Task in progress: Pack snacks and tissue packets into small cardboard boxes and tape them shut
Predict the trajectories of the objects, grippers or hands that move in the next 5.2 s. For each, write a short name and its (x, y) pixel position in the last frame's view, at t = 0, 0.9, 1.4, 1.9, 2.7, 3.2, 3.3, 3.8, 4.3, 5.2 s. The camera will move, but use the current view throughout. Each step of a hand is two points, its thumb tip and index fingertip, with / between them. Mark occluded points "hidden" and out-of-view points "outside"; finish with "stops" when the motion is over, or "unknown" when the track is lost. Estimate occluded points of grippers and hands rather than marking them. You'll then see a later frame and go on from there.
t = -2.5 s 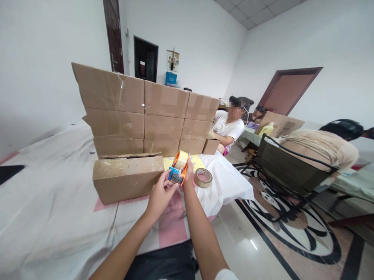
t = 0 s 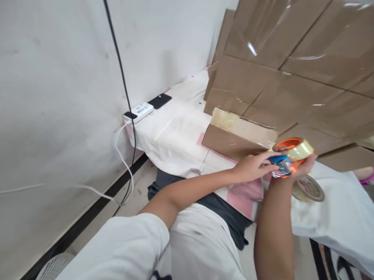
orange and blue tape dispenser: (289, 157) hidden hidden hidden (308, 155) stops
strip of clear tape: hidden hidden hidden (261, 141) (267, 142) (264, 136) (257, 134) (261, 133) (255, 125) (243, 121)

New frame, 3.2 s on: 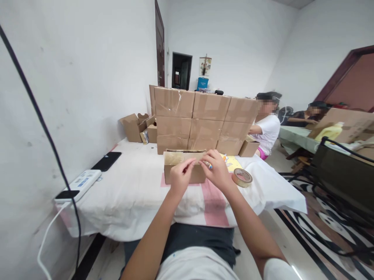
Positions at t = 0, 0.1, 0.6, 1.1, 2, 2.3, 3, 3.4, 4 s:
strip of clear tape: (198, 161) (193, 162) (195, 160) (191, 156) (185, 154) (185, 155) hidden hidden hidden
left hand: (193, 163)/(194, 160) (190, 161)/(189, 154) (195, 163)/(195, 166) (192, 162)/(192, 165) (186, 170)/(182, 149) (184, 169)/(185, 154) (184, 170)/(187, 160) stops
right hand: (201, 162)/(199, 164) (201, 161)/(200, 165) (197, 158)/(197, 156) (192, 152)/(193, 153) (185, 153)/(185, 154) (185, 153)/(186, 156) (187, 156)/(186, 156) stops

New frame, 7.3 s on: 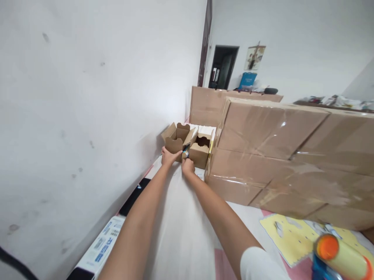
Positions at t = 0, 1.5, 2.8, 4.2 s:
small cardboard box: (176, 140) hidden outside outside
colorful snack packet: (186, 149) outside outside outside
right hand: (183, 159)/(183, 162) outside outside outside

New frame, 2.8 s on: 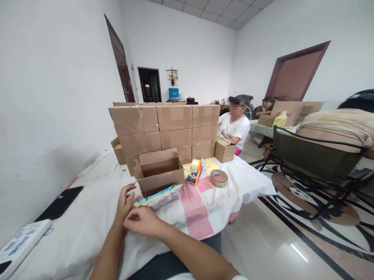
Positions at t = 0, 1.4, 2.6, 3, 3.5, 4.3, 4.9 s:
orange and blue tape dispenser: (195, 171) (195, 171) (195, 171) (195, 171) (195, 171) (199, 171) (190, 193)
colorful snack packet: (160, 198) (154, 201) (162, 170) hidden hidden hidden hidden
left hand: (133, 191)/(135, 187) (137, 195)/(143, 198) (149, 183)/(147, 171) (146, 174)/(140, 165) (160, 171)/(164, 167) (167, 176)/(166, 173) (187, 188)/(182, 165)
right hand: (125, 225)/(124, 226) (161, 200)/(158, 197) (183, 155)/(179, 156) (182, 163)/(183, 152) (184, 157)/(183, 153) (201, 164)/(201, 161) (195, 182)/(191, 174)

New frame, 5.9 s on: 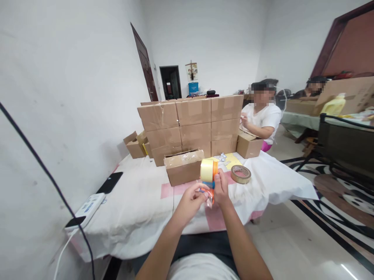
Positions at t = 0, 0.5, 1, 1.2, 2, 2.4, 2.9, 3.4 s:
orange and blue tape dispenser: (209, 179) (210, 178) (207, 180) (208, 181) (213, 182) (210, 183) (211, 185) (206, 189)
left hand: (211, 191)/(210, 191) (209, 195)/(201, 179) (208, 198)/(198, 181) (208, 199)/(198, 182) (210, 200)/(197, 185) (207, 200)/(195, 185) (207, 200)/(197, 185) (201, 207)/(193, 192)
right hand: (215, 174)/(212, 179) (219, 169)/(215, 175) (217, 167)/(214, 174) (220, 167)/(217, 174) (221, 169)/(215, 168) (219, 171)/(213, 170) (219, 172)/(217, 166) (214, 179)/(209, 174)

